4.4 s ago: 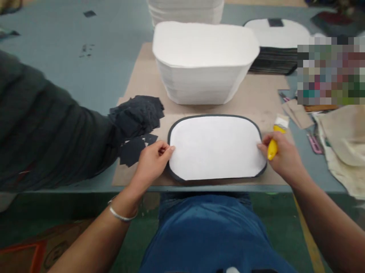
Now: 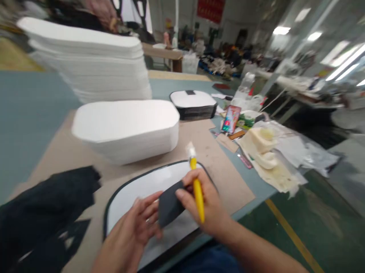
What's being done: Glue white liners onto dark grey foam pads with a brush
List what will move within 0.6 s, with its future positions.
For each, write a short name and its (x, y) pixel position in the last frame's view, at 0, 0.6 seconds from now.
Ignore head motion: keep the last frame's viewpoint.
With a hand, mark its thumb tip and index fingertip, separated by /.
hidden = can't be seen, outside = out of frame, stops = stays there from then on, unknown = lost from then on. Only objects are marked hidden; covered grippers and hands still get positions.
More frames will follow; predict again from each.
left hand: (148, 200)/(163, 199) (158, 204)/(159, 194)

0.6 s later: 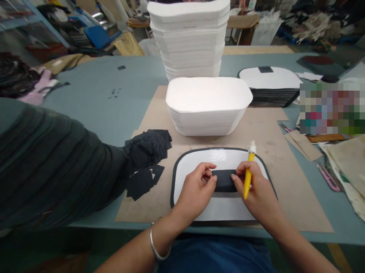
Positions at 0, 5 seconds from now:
yellow-handled glue brush: (249, 169) (315, 216)
small black fabric patch: (224, 180) (219, 158)
dark grey foam pad: (14, 118) (238, 242)
left hand: (216, 176)/(217, 168) (176, 218)/(179, 209)
right hand: (235, 176)/(238, 172) (290, 209)/(303, 216)

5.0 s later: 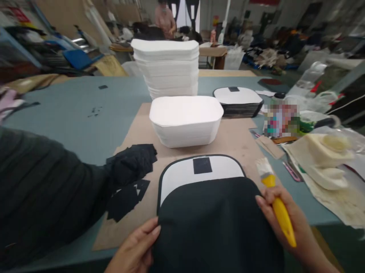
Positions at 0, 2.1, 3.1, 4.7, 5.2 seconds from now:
yellow-handled glue brush: (276, 200) (264, 111) (160, 74) hidden (254, 111)
dark grey foam pad: (217, 231) (208, 196) stops
right hand: (260, 199)/(269, 202) (256, 97)/(249, 111) (152, 79)/(156, 77) unknown

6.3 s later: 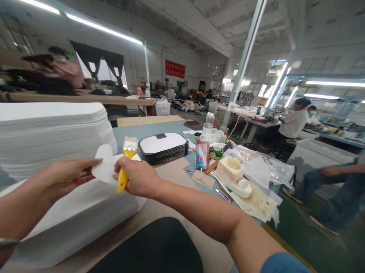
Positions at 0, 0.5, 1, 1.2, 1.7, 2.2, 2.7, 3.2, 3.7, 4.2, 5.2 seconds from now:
yellow-handled glue brush: (126, 162) (112, 180) (127, 182) (127, 197) (146, 233) (188, 198) (198, 226) (201, 225) (202, 224) (193, 227) (198, 218)
white liner sheet: (74, 193) outside outside hidden outside outside outside outside outside outside outside
right hand: (116, 180)/(120, 170) (80, 198)/(90, 181) (94, 194)/(116, 184) (100, 213)/(123, 197) (103, 250)/(125, 228) (170, 222)/(180, 203) (188, 248)/(193, 240) (191, 249)/(197, 236) (192, 250)/(197, 237) (186, 244)/(188, 240) (193, 240)/(195, 227)

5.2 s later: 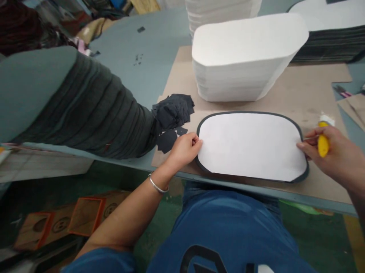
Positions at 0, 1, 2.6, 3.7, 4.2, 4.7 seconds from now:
yellow-handled glue brush: (324, 135) (274, 129) hidden hidden hidden hidden
small black fabric patch: hidden hidden (165, 134) (165, 134) (164, 137) (173, 125)
left hand: (202, 140)/(199, 147) (244, 149)/(248, 124) (241, 175)/(246, 161) (232, 170)/(230, 151) (166, 144)/(169, 145) (178, 136)/(182, 138)
right hand: (298, 145)/(309, 139) (262, 138)/(262, 137) unknown

